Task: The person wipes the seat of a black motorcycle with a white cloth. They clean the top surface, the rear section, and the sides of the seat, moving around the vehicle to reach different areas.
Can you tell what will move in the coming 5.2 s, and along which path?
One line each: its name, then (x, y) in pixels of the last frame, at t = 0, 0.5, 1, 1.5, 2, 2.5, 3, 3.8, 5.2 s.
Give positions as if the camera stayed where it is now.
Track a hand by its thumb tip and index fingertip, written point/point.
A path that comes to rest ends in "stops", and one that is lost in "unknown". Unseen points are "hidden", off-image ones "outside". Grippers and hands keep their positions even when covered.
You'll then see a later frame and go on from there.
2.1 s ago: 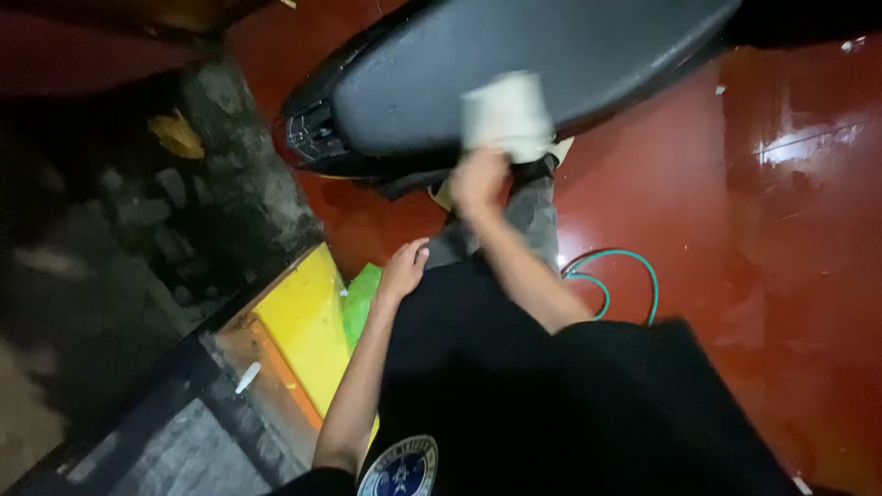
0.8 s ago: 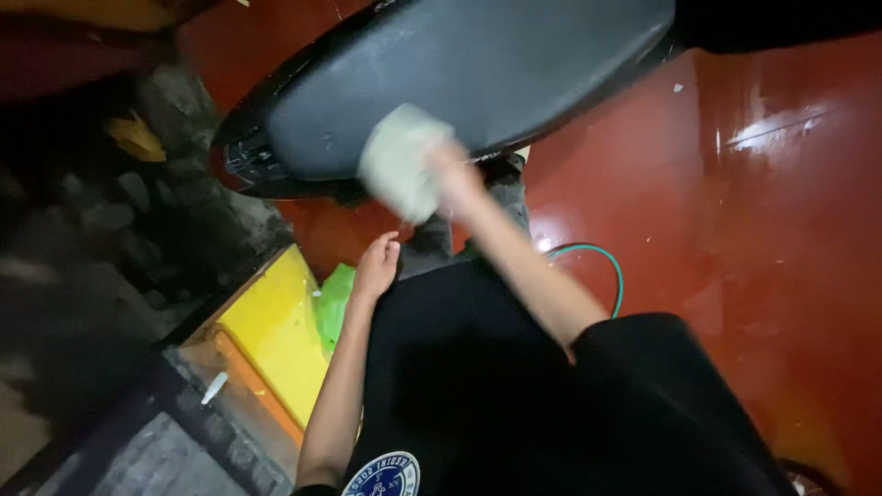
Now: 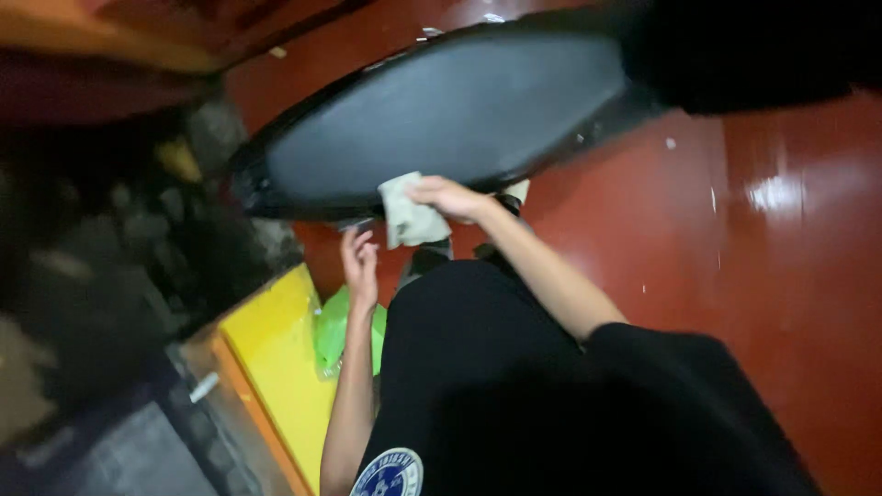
white cloth: (411, 211) (369, 232) (328, 184) (351, 176) (360, 181) (334, 185) (311, 147) (344, 156) (313, 92)
left hand: (369, 246)/(348, 224) (360, 233)/(360, 227) (321, 196)/(263, 152) (330, 169)/(312, 148) (338, 172)/(322, 152) (315, 192)/(299, 164) (288, 140)/(254, 110) (334, 168)/(324, 137) (326, 80)/(312, 64)
right hand: (404, 196)/(397, 195) (387, 237)/(384, 225) (335, 170)/(349, 135) (331, 164)/(372, 146) (353, 171)/(380, 151) (345, 181)/(367, 143) (328, 127)/(338, 87) (352, 166)/(372, 138) (329, 73)/(325, 62)

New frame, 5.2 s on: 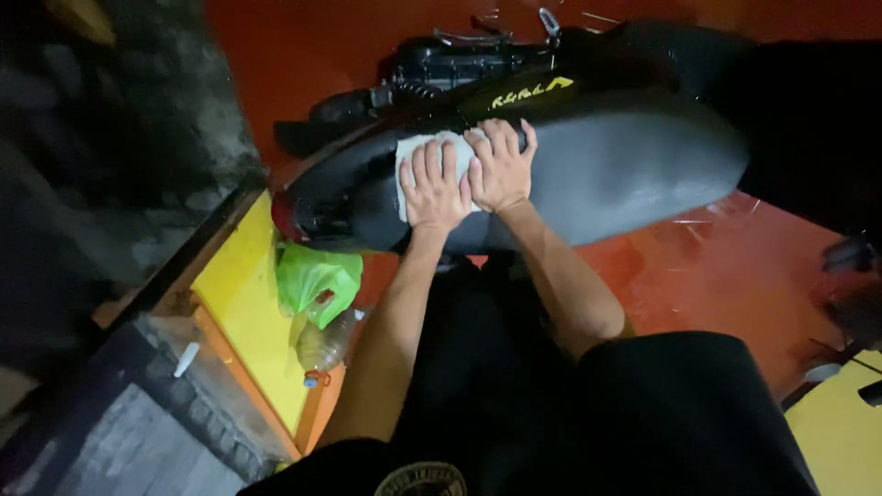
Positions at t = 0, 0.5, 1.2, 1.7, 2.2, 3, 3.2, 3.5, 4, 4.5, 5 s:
white cloth: (444, 172) (447, 186) (550, 136) (557, 131) (566, 143) (658, 111) (656, 113) (658, 116) (679, 130) (708, 136) (710, 132)
left hand: (468, 170)/(450, 137) (478, 174)/(455, 147) (570, 134)/(556, 102) (574, 126)/(561, 99) (587, 132)/(573, 109) (675, 101)/(663, 73) (669, 103)/(655, 77) (673, 103)/(664, 75) (722, 123)/(690, 96) (733, 137)/(733, 106) (736, 134)/(732, 107)
right hand: (471, 157)/(462, 131) (481, 170)/(482, 136) (582, 117)/(588, 99) (587, 113)/(581, 100) (602, 117)/(609, 98) (694, 87)/(692, 84) (691, 87)/(694, 84) (690, 91)/(694, 92) (707, 113)/(712, 101) (743, 127)/(742, 122) (739, 124)/(733, 123)

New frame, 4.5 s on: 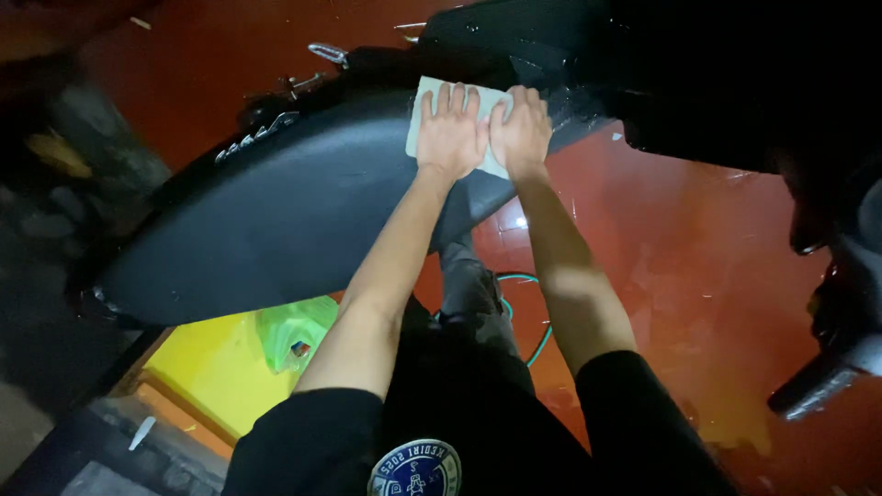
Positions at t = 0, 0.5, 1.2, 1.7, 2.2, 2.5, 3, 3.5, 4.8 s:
white cloth: (466, 127) (469, 122) (469, 121) (473, 129) (521, 150) (531, 136) (526, 140) (524, 139) (511, 149)
left hand: (485, 121)/(470, 89) (487, 117)/(472, 90) (490, 115)/(472, 86) (502, 124)/(487, 95) (536, 137)/(536, 116) (534, 127)/(532, 107) (532, 127)/(524, 107) (531, 126)/(520, 110) (534, 123)/(526, 118)
right hand: (501, 106)/(509, 99) (503, 102)/(511, 100) (504, 101)/(512, 97) (497, 115)/(505, 88) (534, 150)/(532, 135) (532, 142)/(533, 146) (537, 138)/(533, 141) (540, 143)/(536, 142) (545, 135)/(534, 150)

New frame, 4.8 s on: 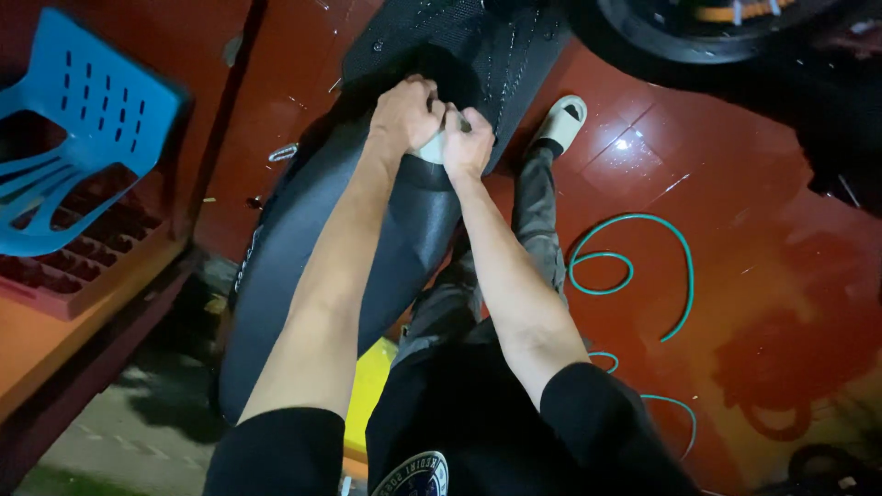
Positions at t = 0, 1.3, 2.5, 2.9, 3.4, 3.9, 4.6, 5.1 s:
white cloth: (433, 142) hidden (306, 311) (453, 316) (395, 277) (488, 257) (366, 299) (265, 376)
left hand: (436, 104)/(432, 103) (430, 133)/(424, 126) (275, 334)/(244, 330) (275, 337)/(246, 334) (271, 343)/(242, 337) (268, 343)/(240, 336) (274, 336)/(243, 331) (266, 428)/(254, 401)
right hand: (451, 109)/(455, 127) (439, 135)/(431, 108) (308, 337)/(283, 334) (492, 326)/(474, 300) (388, 312)/(408, 288) (493, 275)/(505, 258) (382, 322)/(367, 310) (262, 412)/(266, 380)

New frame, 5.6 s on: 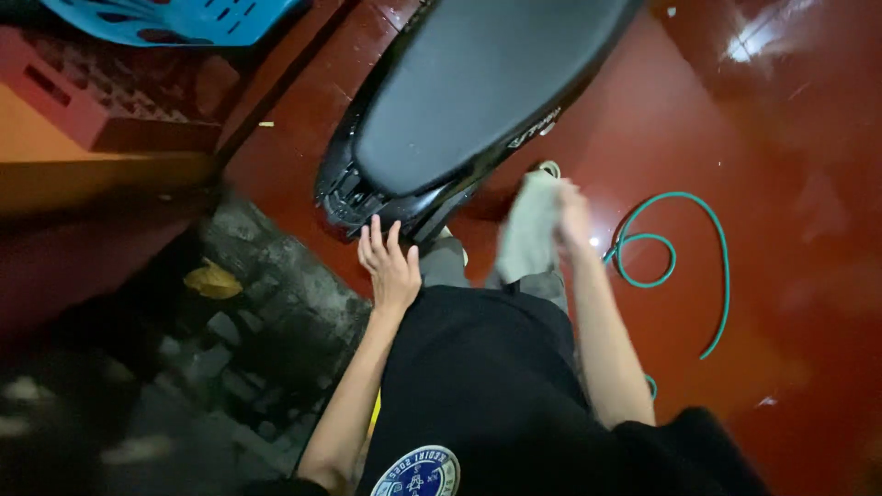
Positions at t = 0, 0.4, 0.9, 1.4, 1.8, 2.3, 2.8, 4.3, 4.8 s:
white cloth: (529, 227) (409, 176) (421, 229) (581, 225) (468, 97) (447, 125) (455, 145) (458, 126) (449, 128)
left hand: (416, 245)/(399, 221) (388, 246)/(354, 227) (403, 255)/(414, 243) (452, 242)/(452, 229) (387, 121)/(413, 117) (443, 138)/(421, 126) (435, 142)/(419, 126) (467, 160)/(436, 96) (456, 181)/(433, 114)
right hand: (567, 180)/(550, 193) (401, 218)/(418, 196) (436, 237)/(435, 228) (597, 218)/(594, 198) (457, 174)/(444, 142) (500, 179)/(510, 138) (482, 138)/(475, 130) (469, 160)/(466, 103) (486, 166)/(448, 90)

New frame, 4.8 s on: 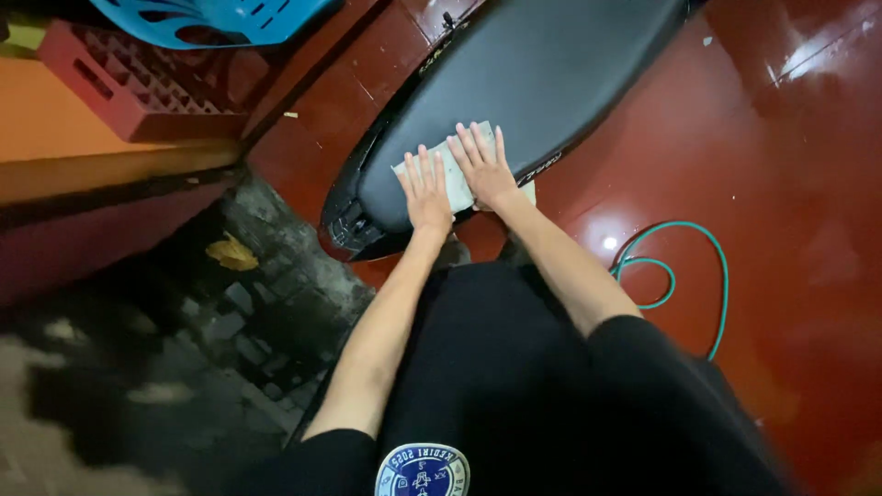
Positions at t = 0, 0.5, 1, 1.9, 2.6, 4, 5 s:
white cloth: (449, 169) (453, 172) (457, 176) (454, 182) (510, 149) (560, 142) (571, 112)
left hand: (452, 216)/(435, 155) (454, 224)/(439, 159) (459, 230)/(447, 162) (459, 223)/(442, 164) (500, 194)/(494, 127) (547, 184)/(547, 125) (556, 167)/(545, 107)
right hand: (482, 207)/(450, 137) (484, 205)/(453, 138) (490, 208)/(458, 145) (482, 216)/(457, 150) (550, 168)/(529, 100) (586, 127)/(594, 97) (546, 108)/(592, 137)

